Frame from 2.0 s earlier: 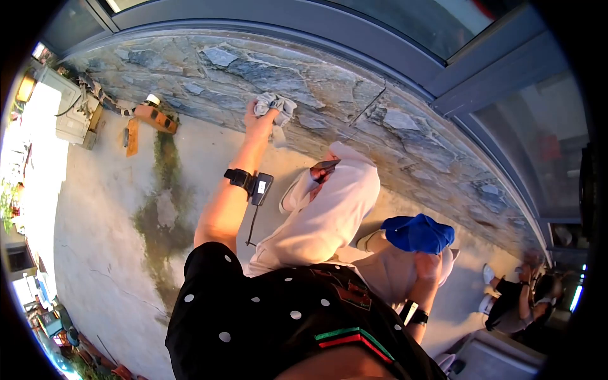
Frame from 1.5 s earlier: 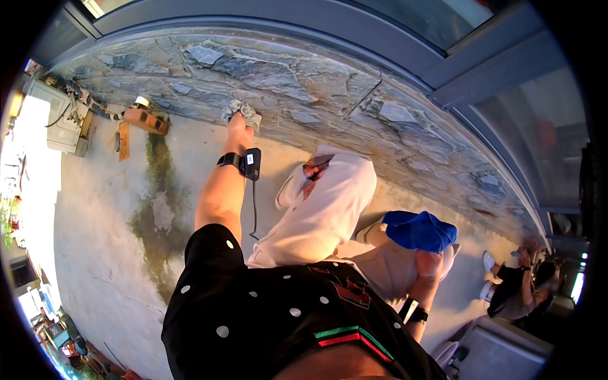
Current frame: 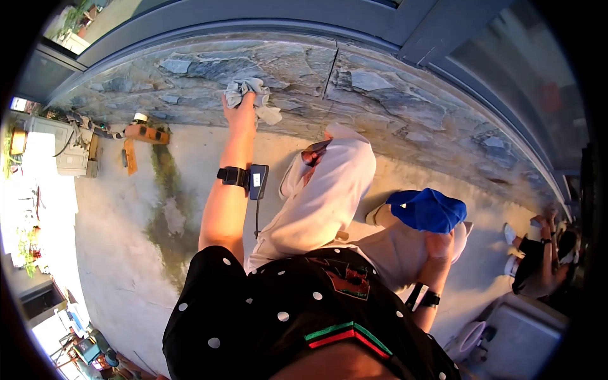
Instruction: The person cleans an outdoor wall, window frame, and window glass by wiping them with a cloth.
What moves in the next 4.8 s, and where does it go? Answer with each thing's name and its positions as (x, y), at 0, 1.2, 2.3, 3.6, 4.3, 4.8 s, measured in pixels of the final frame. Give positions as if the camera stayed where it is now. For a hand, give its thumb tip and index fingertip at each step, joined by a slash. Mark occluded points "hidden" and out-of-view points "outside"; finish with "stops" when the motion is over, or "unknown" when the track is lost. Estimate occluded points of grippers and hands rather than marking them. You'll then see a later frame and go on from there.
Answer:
grey cloth: (250, 94) (255, 119) (297, 120) (421, 97) (419, 132) (394, 90)
blue cloth: (428, 210) (426, 208) (434, 211) (448, 229) (449, 224) (445, 223)
left hand: (257, 90)/(247, 82) (258, 119)/(254, 120) (295, 110)/(302, 111) (425, 81)/(419, 73) (420, 119)/(421, 117) (388, 94)/(387, 73)
right hand: (441, 228)/(441, 207) (440, 225)/(439, 205) (442, 228)/(441, 212) (452, 244)/(450, 228) (453, 239)/(451, 223) (452, 238)/(449, 221)

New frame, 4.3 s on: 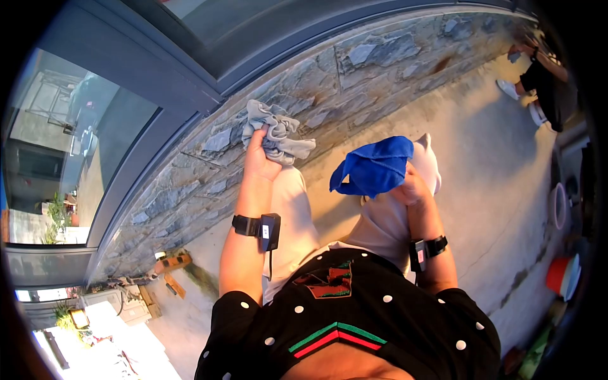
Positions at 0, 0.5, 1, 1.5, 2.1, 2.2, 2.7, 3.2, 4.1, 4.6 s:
grey cloth: (275, 132) (224, 135) (211, 143) (262, 114) (202, 148) (221, 133) (198, 150) (254, 105) (259, 106) (212, 144)
blue cloth: (374, 166) (370, 169) (371, 174) (366, 172) (362, 172) (362, 172) (365, 174) (359, 169) (374, 174) (372, 173)
left hand: (263, 126)/(266, 122) (225, 140)/(206, 134) (213, 149)/(199, 141) (252, 124)/(247, 110) (204, 153)/(190, 147) (220, 138)/(208, 131) (202, 152)/(189, 147) (249, 113)/(244, 102) (256, 115)/(249, 102) (213, 149)/(201, 140)

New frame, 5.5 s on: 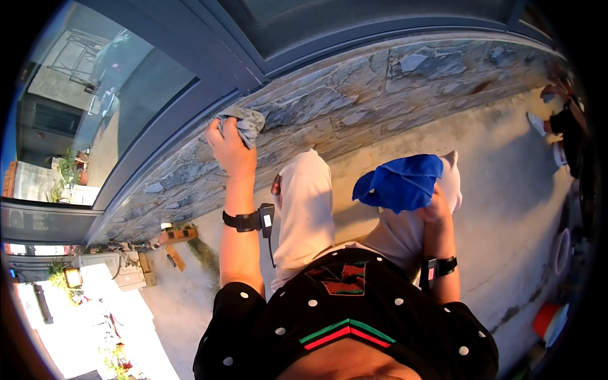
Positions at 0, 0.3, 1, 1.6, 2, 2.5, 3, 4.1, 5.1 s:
grey cloth: (245, 123) (292, 115) (307, 122) (261, 143) (288, 136) (266, 148) (251, 158) (213, 173) (187, 179)
blue cloth: (400, 182) (401, 186) (394, 180) (387, 179) (389, 182) (389, 179) (387, 181) (383, 182) (374, 187)
left hand: (246, 129)/(236, 118) (283, 123)/(286, 111) (300, 124)/(305, 117) (260, 148)/(264, 140) (283, 142)/(289, 136) (265, 152)/(269, 146) (252, 163)/(255, 156) (216, 180)/(207, 170) (190, 182)/(176, 176)
right hand: (417, 191)/(408, 170) (418, 194)/(409, 173) (411, 188)/(402, 175) (402, 185)/(394, 175) (404, 189)/(395, 180) (405, 184)/(395, 175) (402, 187)/(391, 176) (398, 191)/(388, 178) (385, 192)/(378, 180)

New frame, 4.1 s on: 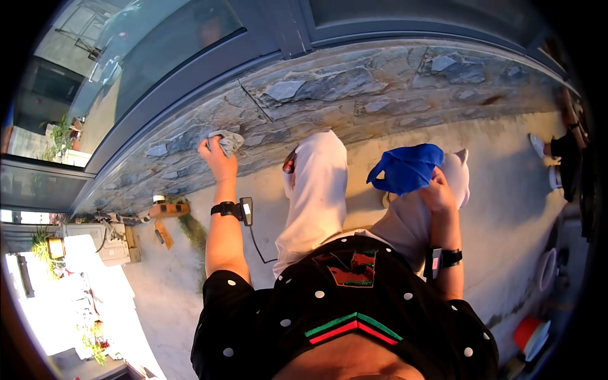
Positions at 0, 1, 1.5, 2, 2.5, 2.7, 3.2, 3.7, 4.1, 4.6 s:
grey cloth: (226, 141) (197, 143) (246, 122) (174, 150) (220, 143) (196, 153) (196, 131) (182, 158) (161, 140) (161, 161)
blue cloth: (408, 168) (398, 171) (391, 170) (385, 167) (382, 168) (384, 167) (380, 165) (381, 168) (378, 167) hidden
left hand: (227, 148)/(221, 136) (199, 148)/(185, 139) (245, 131)/(237, 117) (178, 154)/(164, 149) (220, 146)/(209, 139) (196, 156)/(184, 150) (196, 138)/(183, 130) (182, 159)/(170, 157) (162, 146)/(148, 142) (162, 161)/(152, 162)
right hand: (421, 177)/(412, 165) (409, 178)/(402, 166) (403, 175)/(396, 165) (396, 173)/(389, 162) (392, 175)/(386, 160) stops

